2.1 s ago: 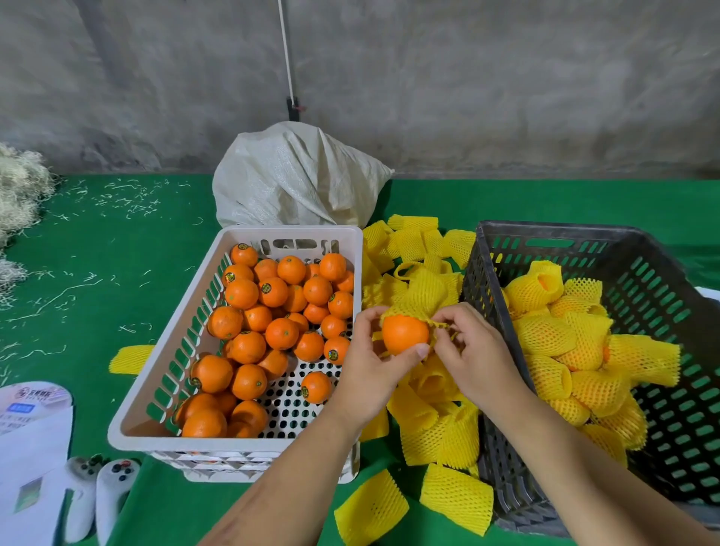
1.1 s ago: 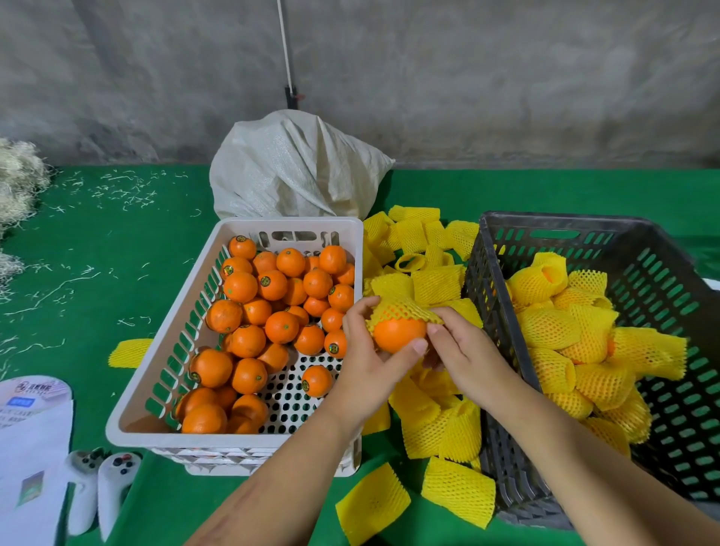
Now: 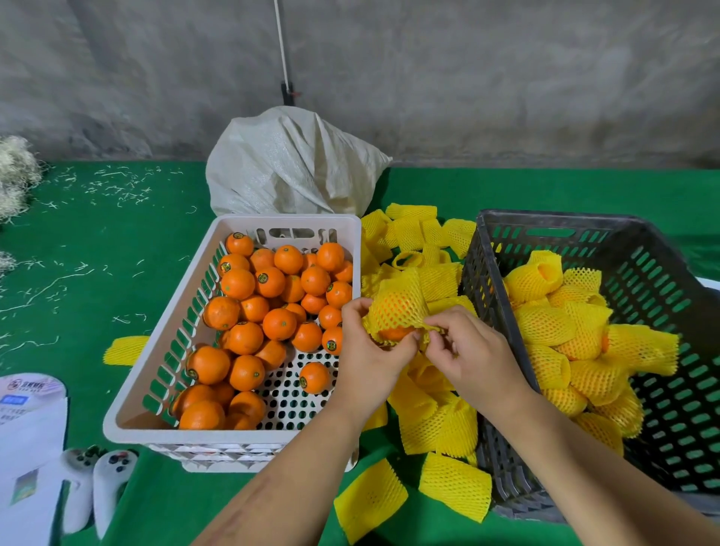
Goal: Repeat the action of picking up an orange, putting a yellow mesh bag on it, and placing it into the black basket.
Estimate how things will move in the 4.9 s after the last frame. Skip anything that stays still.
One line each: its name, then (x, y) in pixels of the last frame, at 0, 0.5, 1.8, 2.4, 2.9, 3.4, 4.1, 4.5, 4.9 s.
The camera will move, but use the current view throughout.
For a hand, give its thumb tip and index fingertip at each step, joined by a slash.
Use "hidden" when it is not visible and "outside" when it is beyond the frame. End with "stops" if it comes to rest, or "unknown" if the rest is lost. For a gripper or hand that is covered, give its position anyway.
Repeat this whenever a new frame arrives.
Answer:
orange: (396, 319) (391, 313) (446, 308) (521, 291) stops
yellow mesh sleeve: (397, 304) (394, 302) (443, 300) (522, 288) stops
orange: (314, 377) (314, 377) (314, 377) (321, 400) (325, 415) (334, 320) (405, 351) (409, 361) (396, 342)
yellow mesh sleeve: hidden hidden hidden hidden hidden (407, 359) (425, 325) (424, 318) (419, 299)
left hand: (421, 329)/(381, 304) (410, 322)/(374, 301) (411, 341)/(393, 289) unknown
right hand: (431, 332)/(430, 320) (435, 330)/(425, 313) (420, 331)/(461, 268) (472, 287)/(494, 253) (441, 426)/(433, 415) (412, 353)/(418, 345) (420, 331)/(440, 334) (426, 327)/(437, 328) (424, 323)/(427, 314)

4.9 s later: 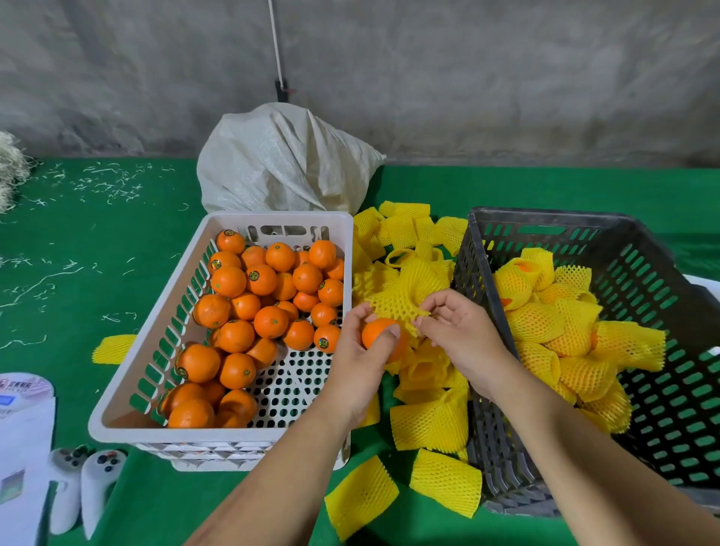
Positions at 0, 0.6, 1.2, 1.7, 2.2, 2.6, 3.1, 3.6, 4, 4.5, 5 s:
orange: (385, 339) (390, 328) (391, 340) (382, 316) (366, 309) (414, 315) (558, 291) (550, 288) stops
yellow mesh sleeve: (407, 295) (399, 290) (388, 310) (384, 304) (368, 304) (414, 308) (561, 287) (552, 288) stops
left hand: (399, 326)/(380, 300) (407, 341)/(384, 299) (403, 362)/(376, 299) (401, 333)/(365, 302) (380, 330)/(349, 293) (418, 348)/(393, 291) (417, 346)/(415, 318) (362, 312)/(369, 300) (276, 307)/(270, 274) (274, 297)/(264, 267) (288, 282)/(285, 292)
right hand: (414, 320)/(417, 311) (418, 325)/(410, 312) (413, 336)/(403, 320) (405, 344)/(409, 314) (414, 343)/(406, 311) (391, 338)/(417, 285) (494, 297)/(555, 278) (371, 318)/(365, 284) (296, 301)/(289, 268) (293, 296)/(298, 266) (285, 302)/(299, 302)

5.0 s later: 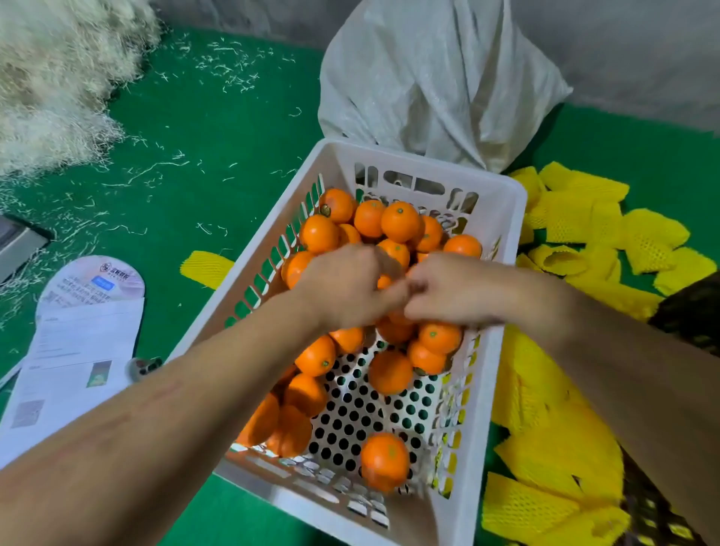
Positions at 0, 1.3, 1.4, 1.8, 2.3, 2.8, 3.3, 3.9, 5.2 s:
orange: hidden hidden hidden hidden (402, 394) (557, 421) (605, 462) outside (611, 486)
yellow mesh sleeve: hidden hidden hidden hidden hidden (536, 416) (636, 365) (601, 405) (644, 419)
left hand: (413, 282)/(400, 286) (378, 278)/(369, 243) (386, 299)/(376, 257) (381, 372)/(377, 359) (421, 409)/(406, 378) (591, 436)/(552, 358) (617, 467)/(577, 377) (663, 527)/(668, 469) outside/(614, 387)
right hand: (401, 307)/(419, 311) (396, 305)/(406, 261) (387, 348)/(398, 294) (387, 393)/(390, 349) (530, 446)/(541, 384) (551, 435)/(551, 383) (697, 417)/(710, 413) (608, 447)/(612, 410) (629, 433)/(630, 423)

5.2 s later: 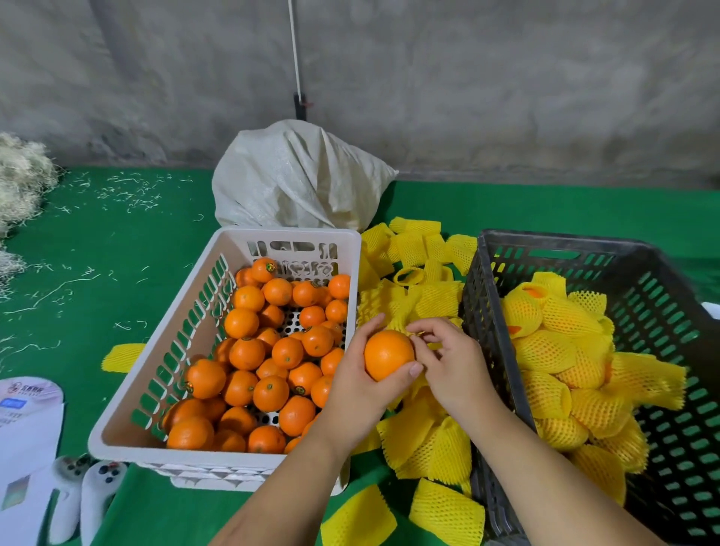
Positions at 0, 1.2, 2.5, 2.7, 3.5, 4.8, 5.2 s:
orange: (389, 355) (378, 353) (395, 338) (388, 337) (380, 340) (394, 326) (431, 340)
yellow mesh sleeve: (403, 321) (381, 319) (397, 317) (392, 315) (382, 322) (399, 321) (432, 333)
left hand: (421, 363)/(385, 310) (394, 344)/(360, 322) (400, 341)/(374, 311) (388, 334)/(367, 315) (393, 341)/(362, 316) (383, 338)/(360, 305) (419, 364)/(395, 306)
right hand: (412, 338)/(405, 329) (390, 344)/(387, 312) (423, 332)/(416, 319) (414, 338)/(409, 327) (399, 352)/(403, 317) (420, 342)/(414, 347) (392, 357)/(431, 303)

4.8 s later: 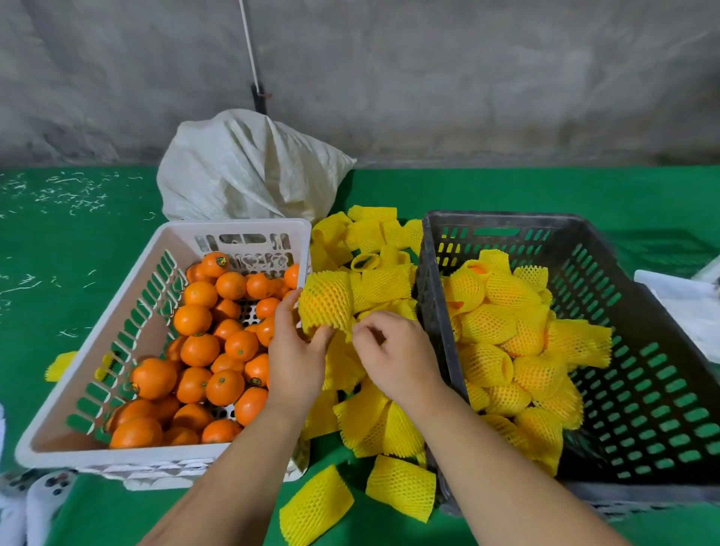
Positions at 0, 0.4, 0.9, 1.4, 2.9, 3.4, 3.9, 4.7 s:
orange: (325, 307) (357, 317) (502, 283) (571, 444) stops
yellow mesh sleeve: (326, 301) (357, 310) (503, 275) (570, 444) stops
orange: hidden hidden hidden (276, 381) (311, 327) (338, 346) (317, 323) (321, 322)
yellow mesh sleeve: hidden hidden hidden hidden (347, 320) (345, 301) (323, 285) (320, 290)
left hand: (327, 322)/(303, 291) (362, 344)/(334, 289) (297, 328)/(299, 334) (285, 402)/(289, 362) (341, 332)/(311, 297) (351, 360)/(350, 326) (345, 329)/(302, 285) (337, 328)/(309, 297)
right hand: (356, 321)/(354, 327) (328, 338)/(369, 284) (455, 281)/(483, 278) (328, 414)/(317, 376) (353, 313)/(353, 324) (362, 326)/(354, 317) (354, 315)/(339, 296) (360, 312)/(351, 298)

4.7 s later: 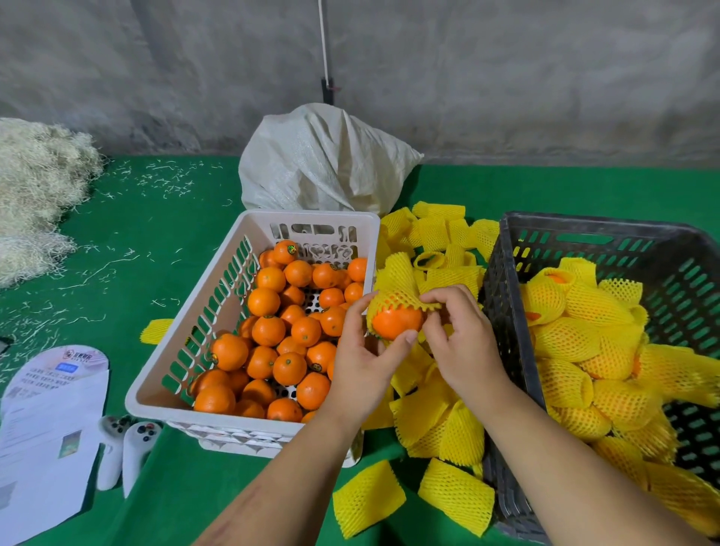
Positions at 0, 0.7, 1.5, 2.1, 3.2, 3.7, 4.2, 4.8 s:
orange: (397, 319) (377, 310) (380, 314) (402, 329) hidden (595, 400) stops
yellow mesh sleeve: (398, 287) (380, 296) (374, 302) (399, 323) hidden (588, 396) stops
orange: hidden hidden hidden hidden hidden (339, 333) (390, 304) (414, 329)
yellow mesh sleeve: hidden hidden hidden hidden hidden hidden (451, 370) (415, 300)
left hand: (409, 326)/(381, 292) (391, 319)/(373, 302) (396, 328)/(368, 304) (413, 335)/(375, 288) unknown
right hand: (432, 312)/(424, 297) (420, 319)/(414, 308) (409, 328)/(402, 284) (384, 326)/(401, 292) (536, 299)/(574, 263) (427, 375)/(411, 333) (467, 381)/(457, 362) (423, 301)/(429, 304)

